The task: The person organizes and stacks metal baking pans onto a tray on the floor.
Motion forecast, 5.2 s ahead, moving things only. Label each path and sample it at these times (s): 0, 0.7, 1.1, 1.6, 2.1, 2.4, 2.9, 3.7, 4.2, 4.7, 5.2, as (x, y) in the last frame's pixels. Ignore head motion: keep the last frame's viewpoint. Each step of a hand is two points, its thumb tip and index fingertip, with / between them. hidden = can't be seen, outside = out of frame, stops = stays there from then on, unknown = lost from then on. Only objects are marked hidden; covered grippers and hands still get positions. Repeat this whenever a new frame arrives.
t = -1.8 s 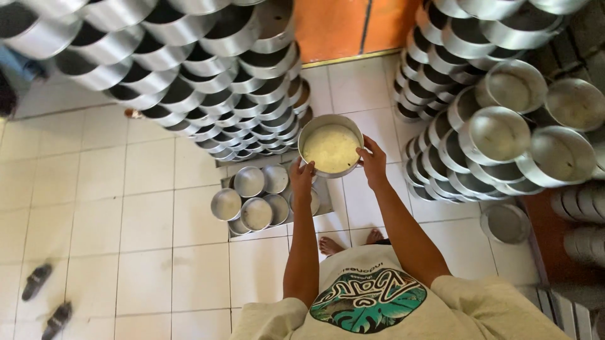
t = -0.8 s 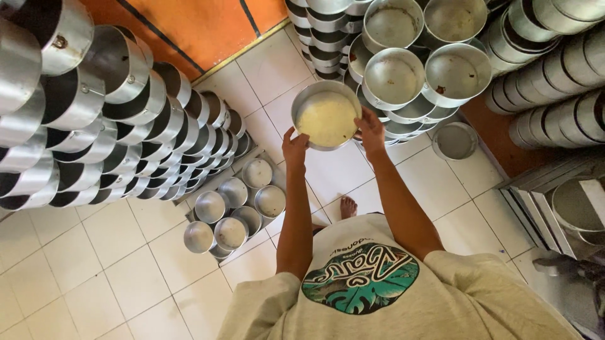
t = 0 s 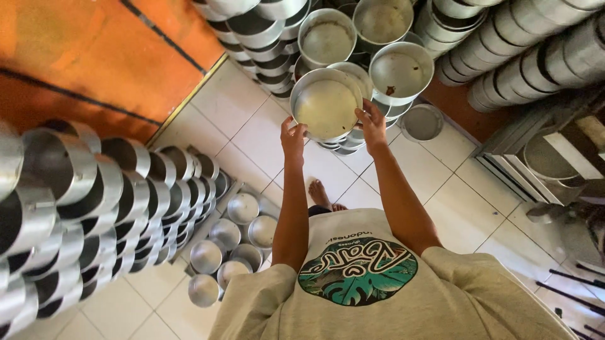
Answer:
round metal baking pan with pale yellow lining: (326, 104) (326, 72) (324, 37) (324, 25) (326, 25) (323, 21) (325, 15) stops
left hand: (304, 126)/(294, 116) (295, 81)/(290, 71) (294, 46)/(287, 35) (295, 27)/(290, 16) (297, 27)/(291, 17) (293, 24)/(285, 17) (293, 25)/(283, 20) (266, 38)/(259, 32) (238, 76)/(236, 71) (199, 149)/(201, 143) (173, 209)/(172, 204)
right hand: (357, 109)/(360, 99) (344, 80)/(353, 68) (338, 42)/(347, 19) (336, 25)/(350, 1) (339, 22)/(355, 0) (336, 19)/outside (339, 20)/outside (339, 15)/outside (318, 44)/(324, 26) (264, 91)/(261, 83) (213, 135)/(211, 133)

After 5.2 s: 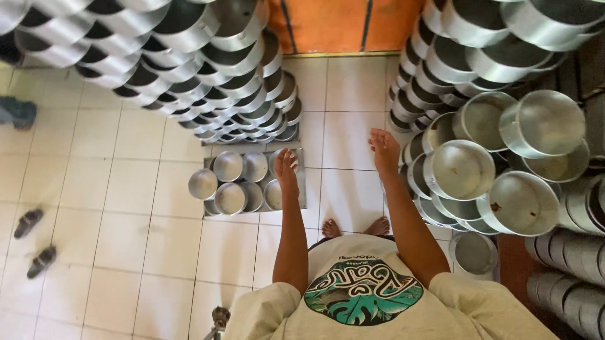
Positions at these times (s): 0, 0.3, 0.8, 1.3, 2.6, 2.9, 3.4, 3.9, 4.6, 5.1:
round metal baking pan with brown crumbs: (230, 198) (230, 198) (230, 198) (230, 198) (230, 198) (230, 198) (230, 198) (243, 180) (258, 189) (273, 193)
left hand: (287, 155)/(287, 149) (260, 164)/(260, 159) (225, 187)/(227, 182) (210, 197)/(212, 192) (228, 194)/(228, 192) (214, 187)/(211, 186) (206, 184)/(198, 185) (213, 187)/(208, 185) (220, 191)/(216, 191) (228, 194)/(223, 194)
right hand: (374, 136)/(371, 132) (338, 133)/(335, 131) (286, 136)/(284, 133) (254, 134)/(254, 134) (244, 162)/(242, 158) (240, 163)/(238, 158) (226, 162)/(224, 154) (225, 163)/(224, 156) (238, 167)/(238, 161) (257, 172)/(259, 163)

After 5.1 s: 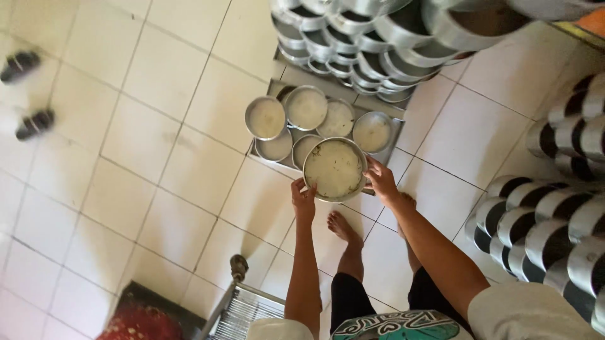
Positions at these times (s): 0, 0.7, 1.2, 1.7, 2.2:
round metal baking pan with brown crumbs: (335, 169) (374, 198) (446, 196) (575, 233) outside
left hand: (314, 184)/(305, 179) (359, 230)/(347, 219) (436, 237)/(420, 217) outside/(596, 252) outside
right hand: (365, 171)/(366, 154) (437, 230)/(436, 206) (552, 267)/(556, 238) outside outside

